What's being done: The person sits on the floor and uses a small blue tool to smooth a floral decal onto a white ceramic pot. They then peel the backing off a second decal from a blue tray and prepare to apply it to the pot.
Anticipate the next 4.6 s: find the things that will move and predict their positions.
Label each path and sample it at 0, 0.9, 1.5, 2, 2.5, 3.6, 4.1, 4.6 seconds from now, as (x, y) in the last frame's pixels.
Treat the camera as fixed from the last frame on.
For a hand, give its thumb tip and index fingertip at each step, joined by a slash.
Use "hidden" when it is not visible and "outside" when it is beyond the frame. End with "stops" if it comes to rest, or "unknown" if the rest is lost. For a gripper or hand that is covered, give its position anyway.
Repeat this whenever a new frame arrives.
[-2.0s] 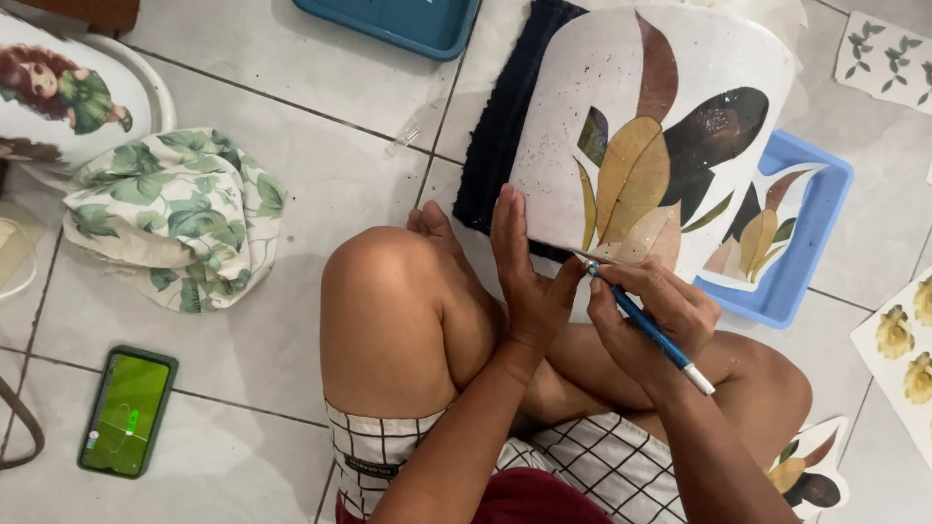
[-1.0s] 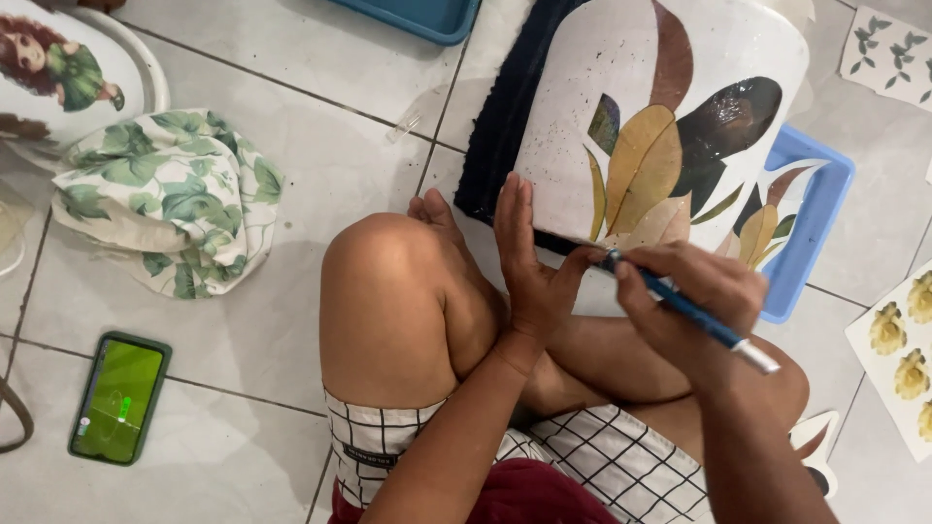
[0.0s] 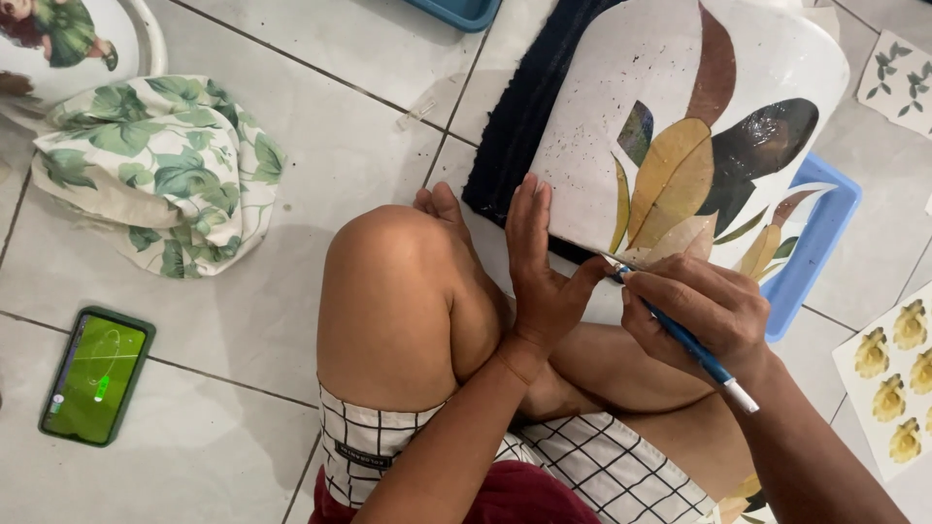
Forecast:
blue craft knife: (683, 335) (684, 340) (699, 339) (765, 370) (721, 390) (735, 353) (737, 349) (745, 350)
white ceramic pot with leaf decal: (690, 131) (692, 134) (698, 134) (696, 135) (699, 149) stops
left hand: (607, 261)/(545, 189) (613, 260)/(549, 189) (613, 259)/(546, 188) (607, 247)/(547, 184) (643, 290)/(549, 181) (644, 269)/(546, 173) stops
right hand: (635, 282)/(632, 289) (639, 283)/(635, 290) (644, 285)/(640, 292) (713, 312)/(718, 313) (681, 338)/(693, 332) (671, 294)/(678, 293) stops

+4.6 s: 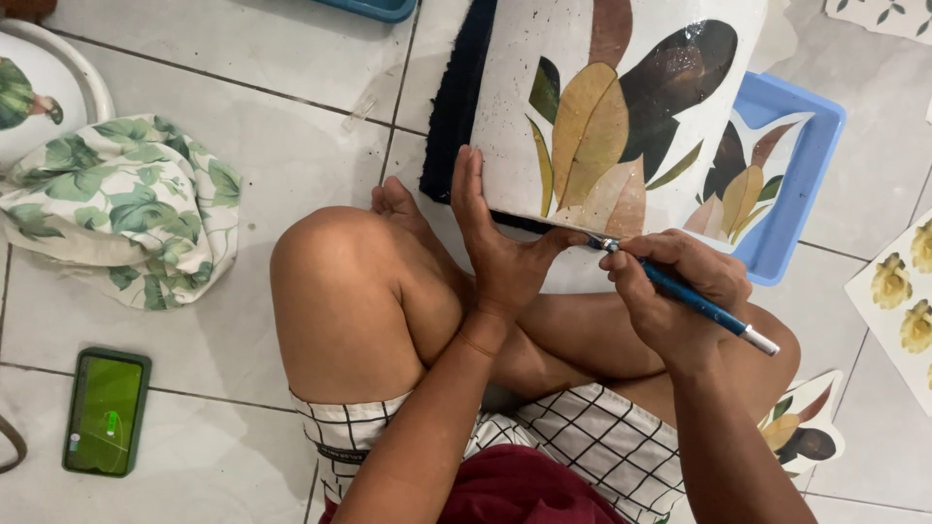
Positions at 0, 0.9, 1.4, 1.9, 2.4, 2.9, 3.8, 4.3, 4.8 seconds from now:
blue craft knife: (690, 297) (692, 296) (692, 298) (685, 302) (686, 302) (693, 301) (699, 301) (703, 302) (711, 303)
right hand: (612, 249)/(620, 244) (617, 249)/(623, 249) (618, 252)/(626, 247) (621, 259)/(630, 251) (621, 258)/(629, 252) (627, 255)/(632, 252) (635, 252)/(642, 258) stops

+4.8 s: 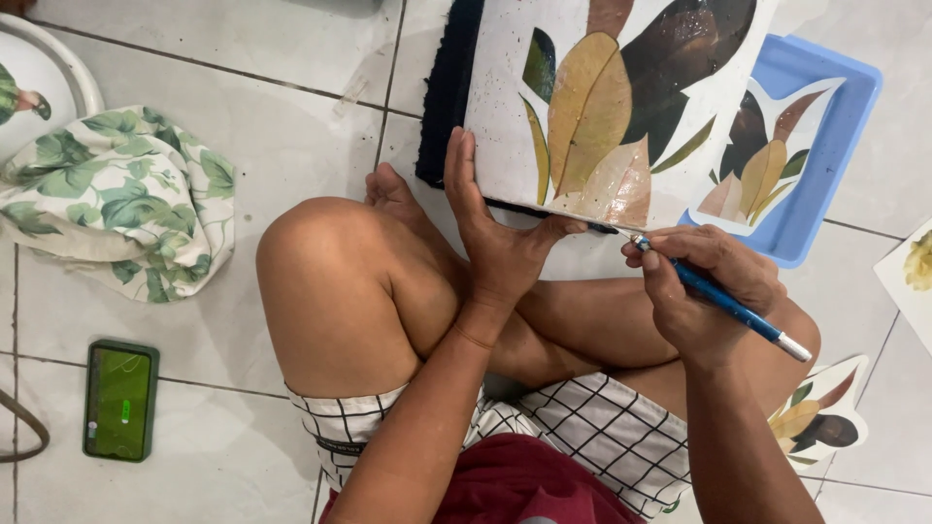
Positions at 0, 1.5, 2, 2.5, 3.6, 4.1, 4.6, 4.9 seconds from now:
blue craft knife: (718, 295) (728, 289) (732, 287) (739, 284) (746, 272) (754, 272) (761, 264) (763, 260)
right hand: (642, 243)/(651, 246) (648, 243)/(657, 241) (652, 243)/(662, 242) (660, 243)/(665, 241) (664, 243)/(671, 237) (673, 242)/(678, 241) (674, 239)/(678, 235) (680, 236)/(679, 231)

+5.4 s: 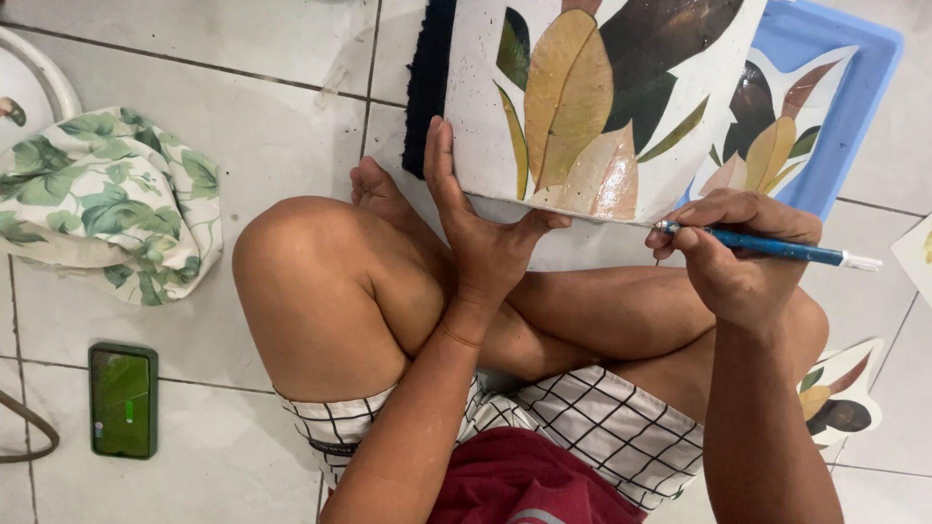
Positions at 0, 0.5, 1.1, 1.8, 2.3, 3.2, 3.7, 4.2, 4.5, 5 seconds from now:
blue craft knife: (763, 246) (764, 243) (731, 287) (714, 284) (717, 284) (709, 278) (710, 275) (695, 273) (714, 282) (727, 309)
white ceramic pot with leaf decal: (599, 79) (598, 81) (600, 84) (600, 85) (602, 87) (598, 88) (599, 90) (598, 92) (596, 95) (591, 101)
left hand: (564, 217)/(439, 127) (564, 217)/(440, 127) (567, 219)/(443, 132) (564, 217)/(443, 134) (565, 217)/(443, 134) (575, 225)/(442, 135) (576, 232)/(444, 135) (576, 232)/(443, 138) (597, 248)/(437, 146) (593, 227)/(455, 140)
right hand: (680, 232)/(684, 220) (682, 232)/(687, 223) (678, 260)/(686, 243) (668, 255)/(674, 241) (667, 254)/(670, 241) (663, 250)/(666, 237) (667, 248)/(669, 238) (650, 248)/(654, 233) (671, 255)/(673, 242) (683, 277)/(685, 268)

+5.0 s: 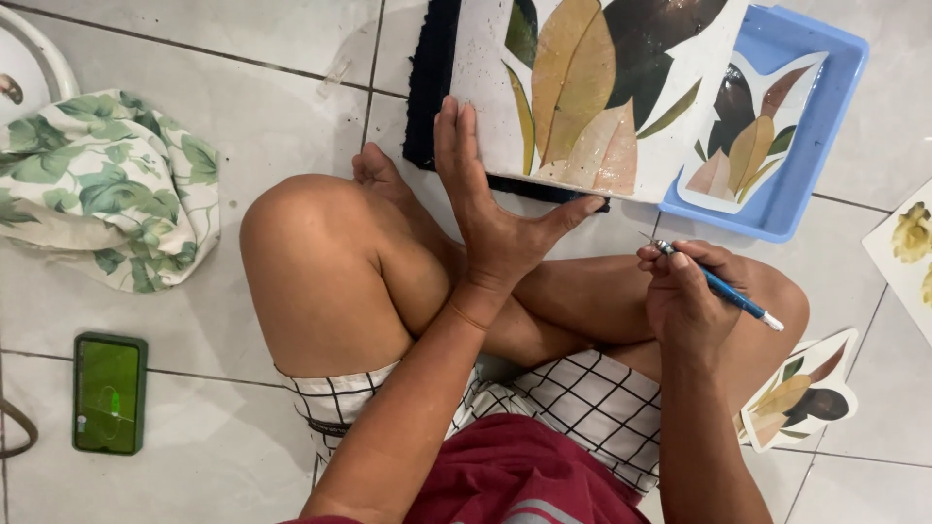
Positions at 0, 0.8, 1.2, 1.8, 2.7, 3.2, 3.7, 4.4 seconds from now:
blue craft knife: (717, 284) (705, 279) (702, 278) (725, 309) (636, 264) (638, 262) (644, 260) (653, 261)
left hand: (593, 198)/(464, 110) (572, 197)/(459, 112) (567, 194)/(459, 114) (550, 192)/(459, 115) stops
right hand: (675, 255)/(676, 246) (665, 248)/(665, 246) (662, 248)/(662, 244) (675, 257)/(672, 256) (574, 207)/(584, 212) (577, 208)/(584, 213) (575, 205)/(588, 210) (583, 203)/(597, 211)

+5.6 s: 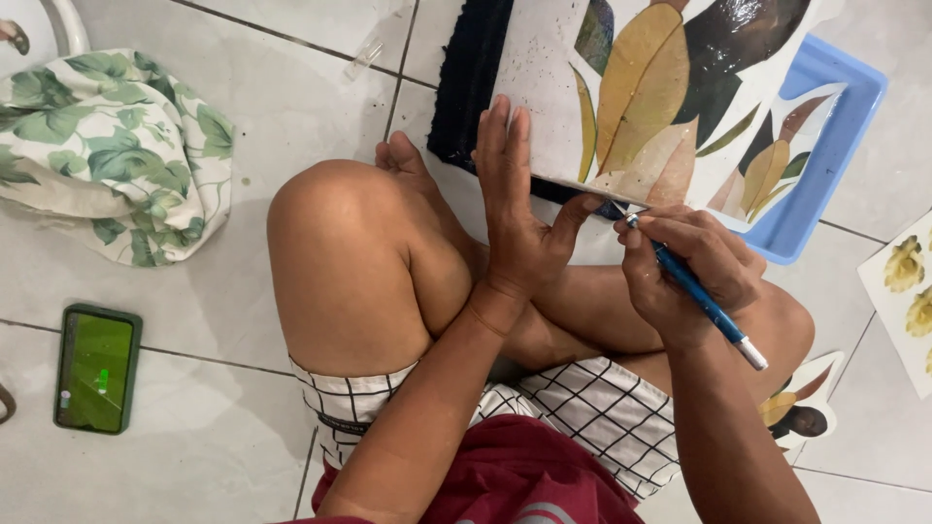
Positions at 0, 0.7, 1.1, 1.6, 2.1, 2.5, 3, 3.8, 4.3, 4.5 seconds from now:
blue craft knife: (692, 287) (678, 290) (706, 317) (708, 314) (674, 286) (667, 272) stops
right hand: (631, 225)/(643, 230) (621, 228)/(634, 234) (654, 254)/(663, 258) (655, 252)/(665, 254) (608, 226)/(627, 227) (598, 209)/(609, 216) (590, 202)/(600, 214) (599, 204)/(601, 215) (597, 211)/(601, 217) (604, 207)/(606, 221)

